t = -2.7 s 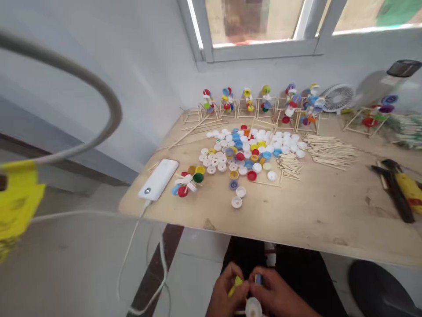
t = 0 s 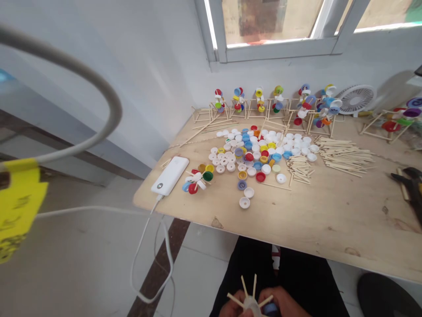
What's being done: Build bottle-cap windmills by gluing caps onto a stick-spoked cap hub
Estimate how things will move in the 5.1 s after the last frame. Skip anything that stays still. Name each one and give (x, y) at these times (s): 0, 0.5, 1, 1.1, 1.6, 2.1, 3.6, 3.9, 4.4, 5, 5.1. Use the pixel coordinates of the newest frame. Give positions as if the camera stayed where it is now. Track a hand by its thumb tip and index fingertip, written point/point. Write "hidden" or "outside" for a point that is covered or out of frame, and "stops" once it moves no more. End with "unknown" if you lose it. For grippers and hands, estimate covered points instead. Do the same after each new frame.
white cap hub with stick spokes: (239, 284) (246, 284) (248, 268) (251, 272) (253, 296) hidden (228, 268) (229, 271) (236, 228) (234, 207) (232, 201)
red bottle cap: hidden hidden (248, 297) (250, 303) hidden hidden (291, 264) (267, 210) (255, 210) stops
light blue bottle cap: (244, 310) (251, 310) (260, 302) (263, 300) (270, 294) (286, 301) (303, 266) (269, 199) (266, 204) stops
dark blue cap with logo: hidden hidden hidden hidden (277, 293) hidden (311, 271) (296, 239) (280, 202) stops
yellow-green bottle cap: hidden hidden (238, 278) (240, 284) (242, 292) hidden hidden hidden hidden (227, 221) (225, 216)
wooden axle stick: hidden hidden hidden hidden hidden hidden hidden hidden (241, 243) (225, 200) (221, 194)

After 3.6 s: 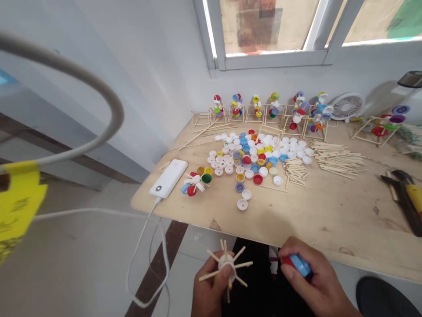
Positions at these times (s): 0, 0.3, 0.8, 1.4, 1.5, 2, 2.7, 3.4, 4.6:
white cap hub with stick spokes: (226, 265) (227, 268) (234, 225) (232, 206) (230, 200) (218, 180) (230, 173) (233, 165) (233, 165)
red bottle cap: (288, 262) (264, 210) (253, 211) stops
light blue bottle cap: (299, 264) (266, 200) (263, 204) stops
dark blue cap with logo: (306, 269) (292, 238) (276, 202) stops
yellow-green bottle cap: hidden hidden hidden (225, 220) (223, 216) (215, 192) (220, 180) (225, 170) (225, 170)
wooden axle stick: hidden hidden (239, 243) (223, 201) (219, 195) (243, 196) (268, 187) (264, 185) (264, 185)
windmill wheel with colored caps: (195, 183) (195, 183) (195, 183) (195, 183) (195, 183) (195, 183) (195, 183) (195, 183) (208, 153)
left hand: (231, 264)/(232, 261) (232, 263)/(237, 265) (240, 221)/(241, 226) (239, 212)/(236, 201) (238, 208)/(234, 197) (228, 186)/(223, 177) (232, 177)/(233, 177) (231, 180)/(224, 168) (212, 159)/(210, 144)
right hand: (281, 263)/(279, 263) (263, 200)/(259, 196) (256, 240)/(250, 223) (244, 222)/(241, 219) (242, 217)/(239, 218) (255, 202)/(254, 207) (283, 191)/(281, 189) (280, 193)/(278, 188) (280, 194)/(276, 190)

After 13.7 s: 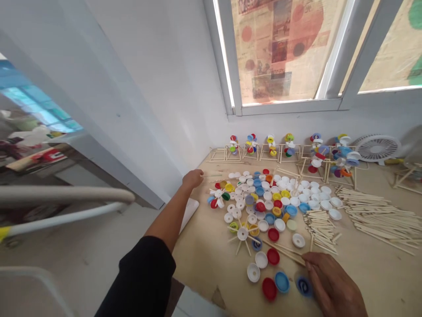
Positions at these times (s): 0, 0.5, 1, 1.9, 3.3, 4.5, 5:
wooden stick stand: (286, 170) (286, 170) (286, 170) (286, 170) (286, 170) (253, 158) (254, 159)
left hand: (204, 179)/(202, 175) (209, 177)/(206, 174) (211, 169)/(211, 167) (251, 286)/(237, 244) (275, 188)/(272, 180) (246, 157)/(242, 155) unknown
right hand: (310, 272)/(305, 262) (309, 271)/(303, 261) (307, 269)/(300, 259) (313, 309)/(307, 280) (344, 226)/(337, 222) (329, 241)/(322, 234) (328, 241)/(321, 233)

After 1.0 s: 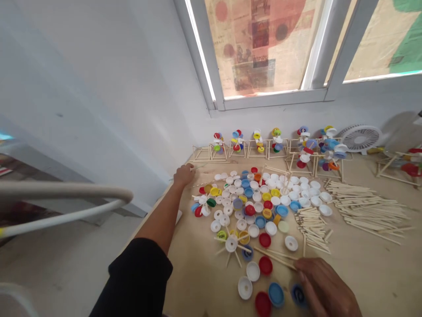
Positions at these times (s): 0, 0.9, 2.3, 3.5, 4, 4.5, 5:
wooden stick stand: (275, 168) (275, 168) (275, 168) (241, 157) stops
left hand: (196, 171)/(196, 169) (244, 305)/(227, 259) (266, 189)/(262, 180) (234, 155)/(229, 153) unknown
right hand: (305, 280)/(296, 269) outside/(305, 290) (339, 226)/(331, 220) (325, 243)/(317, 234) stops

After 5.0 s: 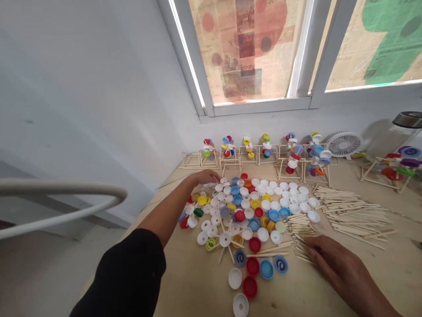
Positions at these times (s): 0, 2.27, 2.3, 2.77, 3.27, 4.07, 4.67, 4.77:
right hand: (310, 253)/(303, 243) (308, 255)/(303, 246) (308, 255)/(303, 246) (308, 257)/(302, 246) (309, 257)/(303, 245) (330, 272)/(319, 259) outside outside

